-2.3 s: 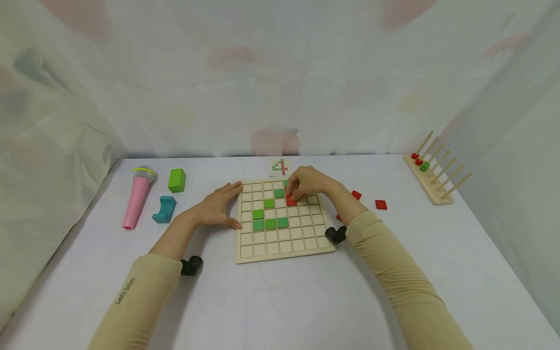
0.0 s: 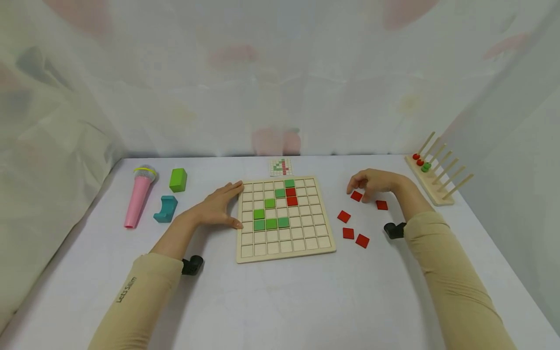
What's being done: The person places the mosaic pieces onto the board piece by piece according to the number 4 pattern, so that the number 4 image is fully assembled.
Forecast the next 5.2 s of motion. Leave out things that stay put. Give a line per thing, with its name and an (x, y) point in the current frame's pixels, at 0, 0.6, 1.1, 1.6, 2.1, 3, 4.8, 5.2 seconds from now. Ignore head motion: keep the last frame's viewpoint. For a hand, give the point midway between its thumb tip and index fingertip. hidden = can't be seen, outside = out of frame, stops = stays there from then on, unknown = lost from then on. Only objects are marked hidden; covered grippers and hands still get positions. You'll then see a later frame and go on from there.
red square mosaic tile: (356, 196) (355, 195) (358, 191) (348, 186) (325, 189) (296, 204) (294, 211) (294, 211)
right hand: (350, 198) (350, 198) (353, 195) (343, 189) (320, 190) (288, 200) (290, 204) (313, 195)

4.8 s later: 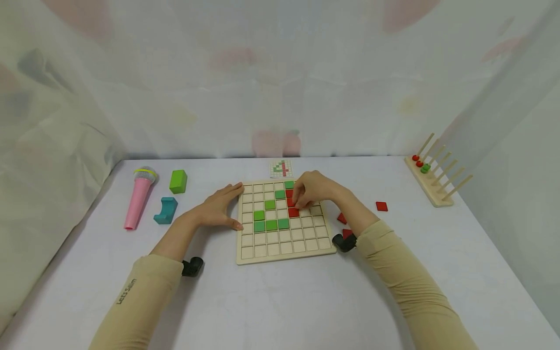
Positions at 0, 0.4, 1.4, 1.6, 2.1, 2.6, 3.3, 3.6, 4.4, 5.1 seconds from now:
red square mosaic tile: (342, 219) (342, 219) (342, 219) (342, 219) (343, 218) (344, 215) (340, 211) (329, 209) (298, 215) (295, 223)
right hand: (290, 205) (312, 196) (339, 217) (338, 218) (337, 219) (340, 218) (336, 209) (322, 208) (292, 210) (289, 218)

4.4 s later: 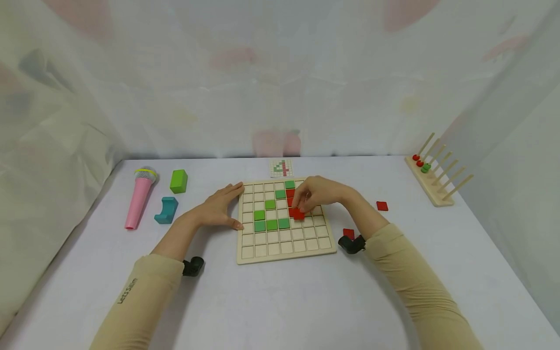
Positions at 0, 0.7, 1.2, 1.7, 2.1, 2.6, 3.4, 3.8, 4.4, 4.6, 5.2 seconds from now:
red square mosaic tile: (348, 233) (348, 233) (348, 233) (348, 233) (348, 233) (348, 233) (348, 233) (348, 234) (342, 221) (340, 220) (319, 216)
right hand: (293, 210) (289, 218) (290, 219) (295, 213) (314, 211) (337, 218) (343, 232) (341, 233) (339, 221) (335, 217) (311, 215)

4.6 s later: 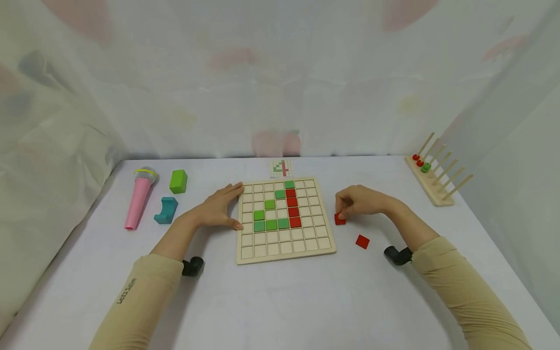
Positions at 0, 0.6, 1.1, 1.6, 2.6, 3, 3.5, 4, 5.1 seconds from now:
red square mosaic tile: (339, 220) (319, 217) (303, 228) (297, 233) stops
right hand: (335, 217) (310, 215) (296, 224) (290, 230) (291, 231) (302, 226) (335, 225) (353, 235) (357, 244)

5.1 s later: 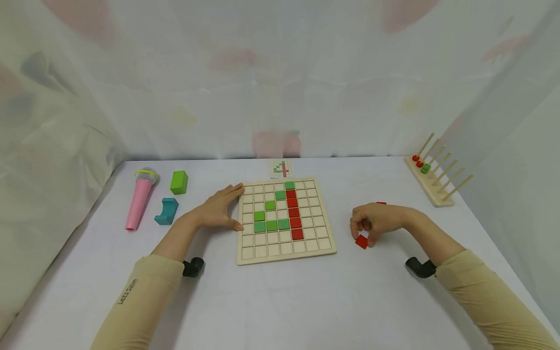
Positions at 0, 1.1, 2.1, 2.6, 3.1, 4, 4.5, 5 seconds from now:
red square mosaic tile: (361, 241) (324, 230) (299, 245) stops
right hand: (358, 244) (316, 230) (292, 243) (293, 245) (293, 245) (330, 200) (355, 192) (370, 199)

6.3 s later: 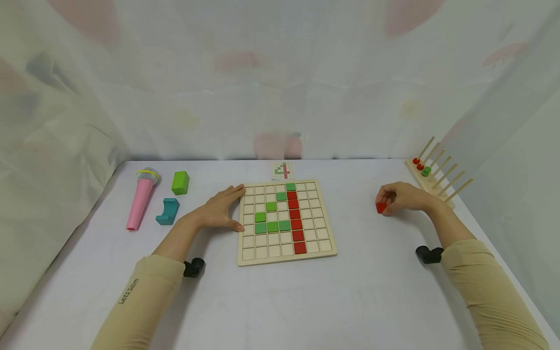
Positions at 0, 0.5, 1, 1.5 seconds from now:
red square mosaic tile: (381, 207) (368, 206) (341, 211) hidden
right hand: (377, 210) (365, 206) (336, 210) unknown

